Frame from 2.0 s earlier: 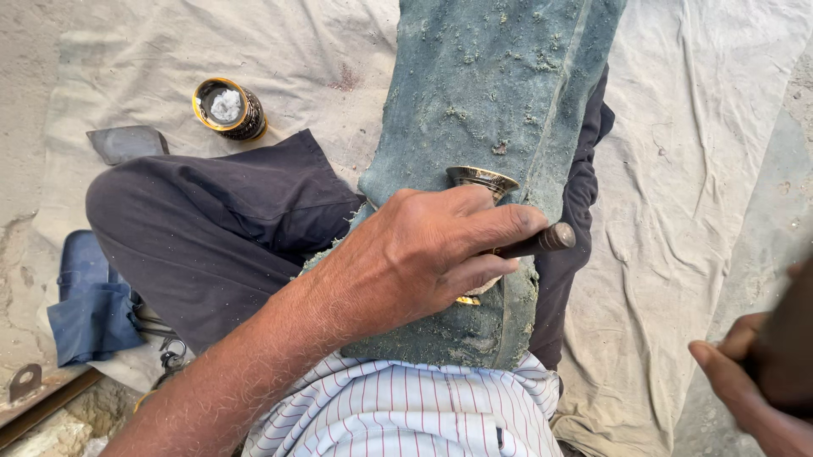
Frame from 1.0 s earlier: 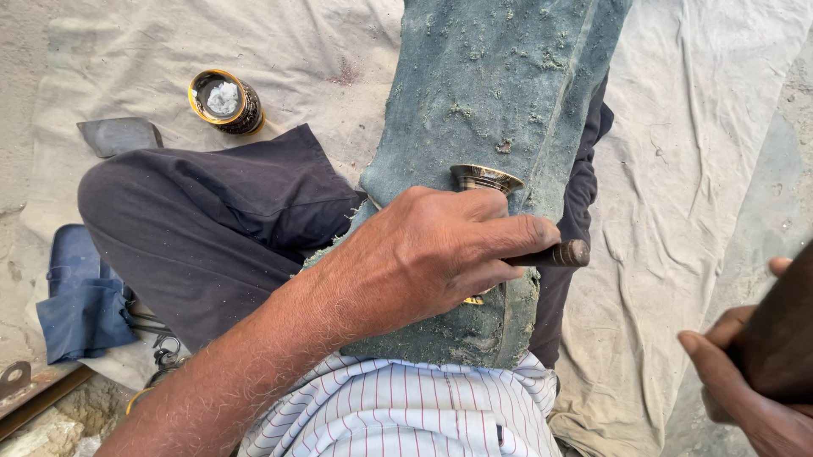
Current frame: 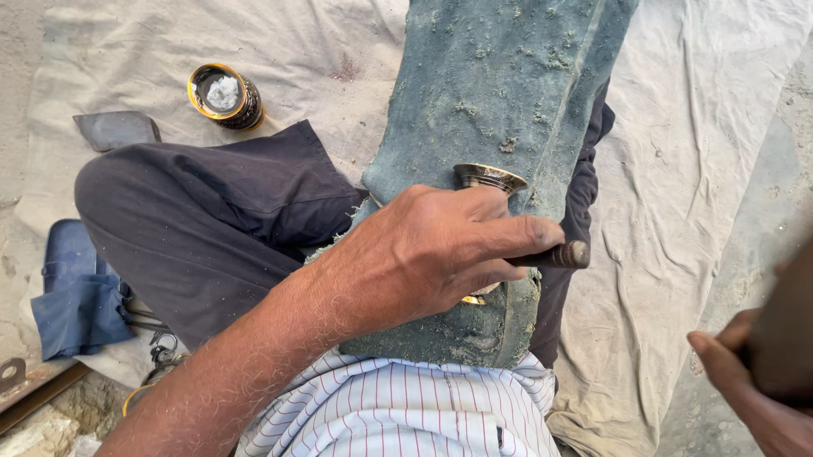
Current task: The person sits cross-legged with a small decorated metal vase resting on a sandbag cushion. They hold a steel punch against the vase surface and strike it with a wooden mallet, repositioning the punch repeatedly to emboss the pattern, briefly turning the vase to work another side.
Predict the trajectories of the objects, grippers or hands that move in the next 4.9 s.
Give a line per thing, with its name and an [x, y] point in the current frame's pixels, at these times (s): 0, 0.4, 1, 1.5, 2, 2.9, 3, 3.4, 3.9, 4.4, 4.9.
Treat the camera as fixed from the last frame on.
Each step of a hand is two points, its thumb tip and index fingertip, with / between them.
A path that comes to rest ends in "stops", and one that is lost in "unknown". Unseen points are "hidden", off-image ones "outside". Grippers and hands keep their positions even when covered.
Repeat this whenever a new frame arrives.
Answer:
dark steel punch: [549, 256] [548, 256] [546, 248] [544, 253] [546, 252] [550, 254] [547, 249] [550, 251] [501, 282] [460, 307] [424, 329]
wooden stick mallet: [785, 330] [785, 321] [716, 284] [691, 300] [778, 291] [732, 277] [702, 287] [796, 261] [562, 292] [542, 310] [548, 322]
left hand: [514, 287]/[556, 235] [521, 283]/[558, 232] [514, 279]/[545, 232] [520, 281]/[555, 231] [523, 282]/[554, 230] [517, 281]/[552, 231] [516, 281]/[550, 232] [525, 280]/[554, 234] outside/[498, 451] [441, 428]/[464, 402] [410, 352]/[430, 318]
right hand: [690, 341]/[712, 328] [682, 351]/[704, 356] [682, 345]/[713, 295] [678, 350]/[703, 316] [679, 346]/[705, 308] [694, 334]/[720, 316] [696, 330]/[723, 304] [694, 332]/[728, 270] [542, 309]/[567, 266] [525, 312]/[550, 271] [554, 270]/[566, 238]

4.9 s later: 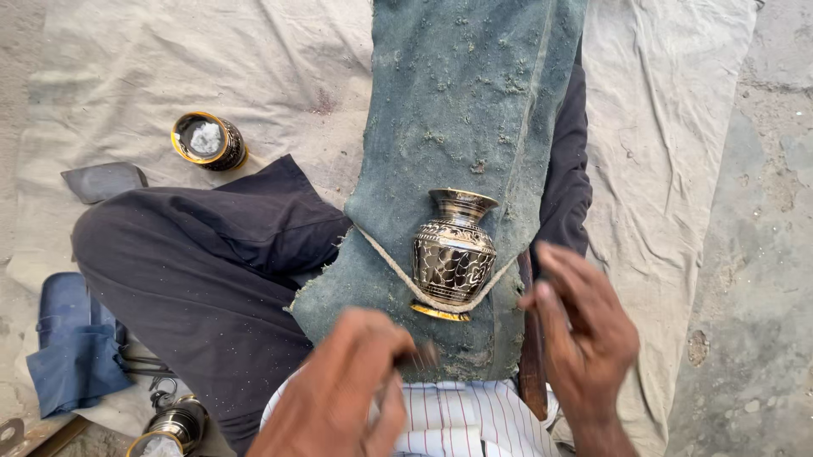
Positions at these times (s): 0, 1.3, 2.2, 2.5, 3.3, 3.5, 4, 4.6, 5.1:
dark steel punch: [414, 357] [470, 187] [499, 194] [501, 197] [500, 201] [499, 199] [503, 203] stops
wooden stick mallet: [532, 336] [703, 260] [737, 78] [761, 57] [683, 96] [764, 84] hidden hidden [670, 181]
left hand: [402, 381]/[418, 345] [486, 229]/[476, 166] [502, 230]/[496, 174] [504, 232]/[497, 172] [502, 235]/[495, 177] [503, 235]/[495, 177] [502, 238]/[501, 175] [500, 238]/[504, 173] [499, 243]/[510, 178]
right hand: [533, 286]/[540, 255] [602, 328]/[635, 258] [704, 216]/[714, 187] [706, 219]/[717, 188] [703, 222]/[714, 187] [700, 221]/[712, 184] [722, 221]/[736, 180] [747, 236]/[766, 191] [739, 265]/[740, 230]

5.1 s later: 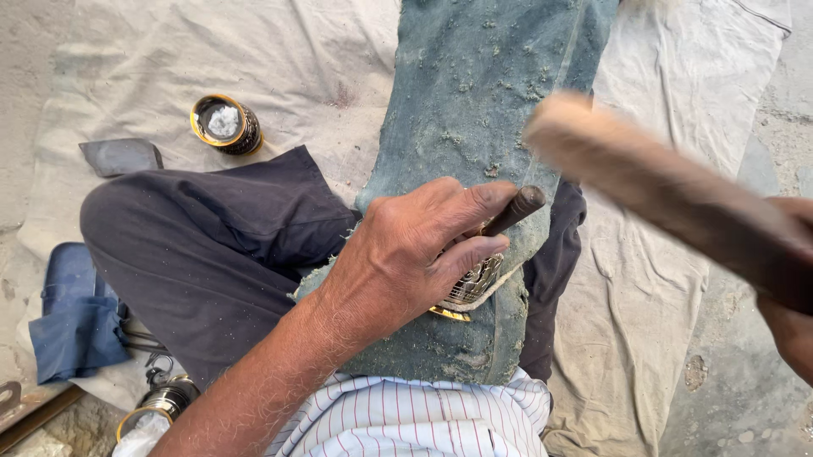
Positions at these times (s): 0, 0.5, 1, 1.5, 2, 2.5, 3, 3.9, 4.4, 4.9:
dark steel punch: [513, 213] [516, 218] [517, 222] [521, 231] [538, 219] [538, 220] [541, 229] stops
wooden stick mallet: [680, 203] [756, 174] [672, 222] [735, 206] [716, 193] [753, 161] [663, 233] [664, 241] [712, 193] [625, 197]
left hand: [502, 250]/[518, 186] [496, 255]/[519, 195] [495, 254]/[526, 199] [505, 258]/[531, 207] [530, 252]/[539, 193] [529, 254]/[537, 199] [531, 256]/[542, 199] [525, 261]/[550, 203] [526, 265]/[555, 208] [519, 266]/[551, 214]
right hand: [742, 294]/[747, 259] [742, 328]/[744, 296] [733, 311]/[744, 286] [707, 300]/[715, 304] [727, 292]/[739, 275] [734, 290]/[737, 268] [742, 292]/[747, 270] [742, 304]/[729, 280] [698, 285]/[709, 247] [671, 283]/[694, 240]

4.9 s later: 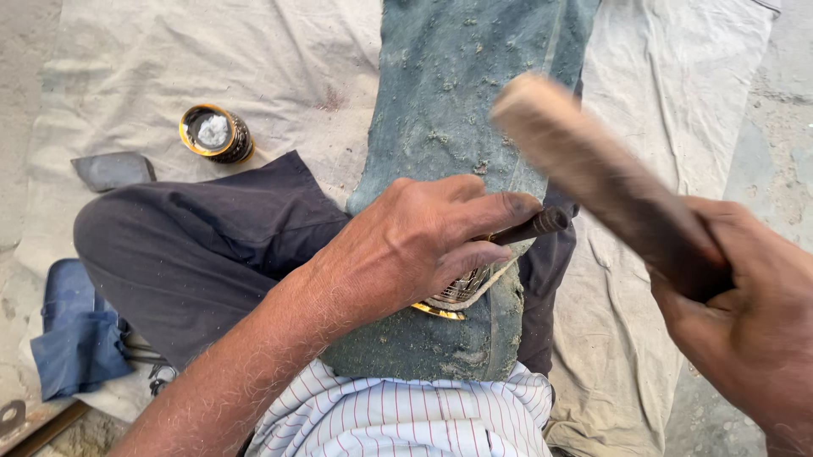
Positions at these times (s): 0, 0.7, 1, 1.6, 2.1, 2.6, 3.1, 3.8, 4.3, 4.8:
dark steel punch: [526, 228] [525, 229] [526, 228] [258, 149] [330, 234] [450, 222] [441, 216] [450, 229] [458, 233] [456, 240]
wooden stick mallet: [612, 188] [697, 269] [783, 304] [649, 382] [672, 407] [661, 373] [769, 232] outside [803, 162] [747, 220]
left hand: [505, 262]/[534, 209] [496, 260]/[537, 202] [496, 259]/[542, 204] [285, 184]/[261, 149] [346, 262]/[333, 223] [451, 264]/[453, 200] [445, 262]/[451, 197] [445, 266]/[454, 202] [450, 268]/[463, 203] [452, 270]/[467, 214]
right hand: [662, 272]/[682, 228] [700, 321]/[714, 314] [717, 328]/[734, 322] [552, 346]/[597, 340] [509, 340]/[536, 325] [513, 330]/[539, 310] [666, 297]/[697, 266] [771, 301]/[785, 276] [789, 312]/[796, 290] [788, 310]/[793, 295]

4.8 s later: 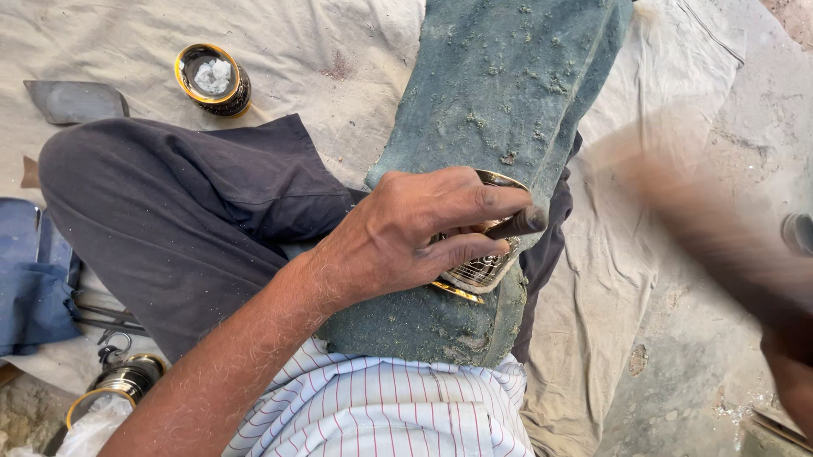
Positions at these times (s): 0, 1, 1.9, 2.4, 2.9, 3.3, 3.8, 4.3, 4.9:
dark steel punch: [514, 225] [562, 251] [563, 255] [566, 255] [566, 252] [565, 251] [547, 243] [544, 236] [544, 245]
wooden stick mallet: [718, 241] [688, 264] [743, 269] [737, 312] [739, 337] [721, 370] [739, 347] [732, 229] [671, 276]
left hand: [502, 254]/[533, 200] [543, 278]/[572, 235] [529, 280]/[573, 235] [530, 283]/[574, 235] [531, 282]/[573, 231] [533, 281]/[571, 230] [531, 274]/[560, 220] [525, 272]/[555, 215] [524, 273]/[563, 220]
right hand: [741, 321]/[746, 309] [696, 322]/[713, 288] [686, 326]/[702, 302] [681, 326]/[695, 308] [693, 325]/[706, 334] [703, 326]/[714, 320] [697, 332]/[707, 327] [706, 331]/[710, 333] [712, 328]/[715, 325]

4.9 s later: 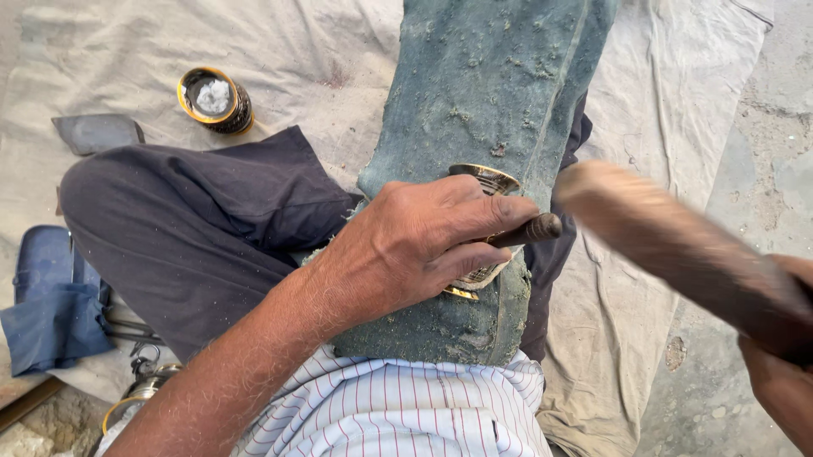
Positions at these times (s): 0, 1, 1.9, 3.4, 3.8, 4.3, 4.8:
dark steel punch: [522, 234] [522, 209] [530, 206] stops
wooden stick mallet: [692, 260] [793, 292] [766, 203] [701, 223] [709, 223] [693, 230] [773, 313]
left hand: [505, 264]/[538, 205] [511, 247]/[531, 185] [510, 242]/[537, 177] [509, 242]/[540, 182] [508, 240]/[544, 176] [505, 246]/[538, 187] [505, 244]/[538, 184]
right hand: [742, 314]/[746, 311] [731, 298]/[754, 297] [750, 287]/[752, 277] [744, 283]/[759, 263] [754, 282]/[761, 255] [736, 286]/[739, 288] [739, 283]/[747, 293]

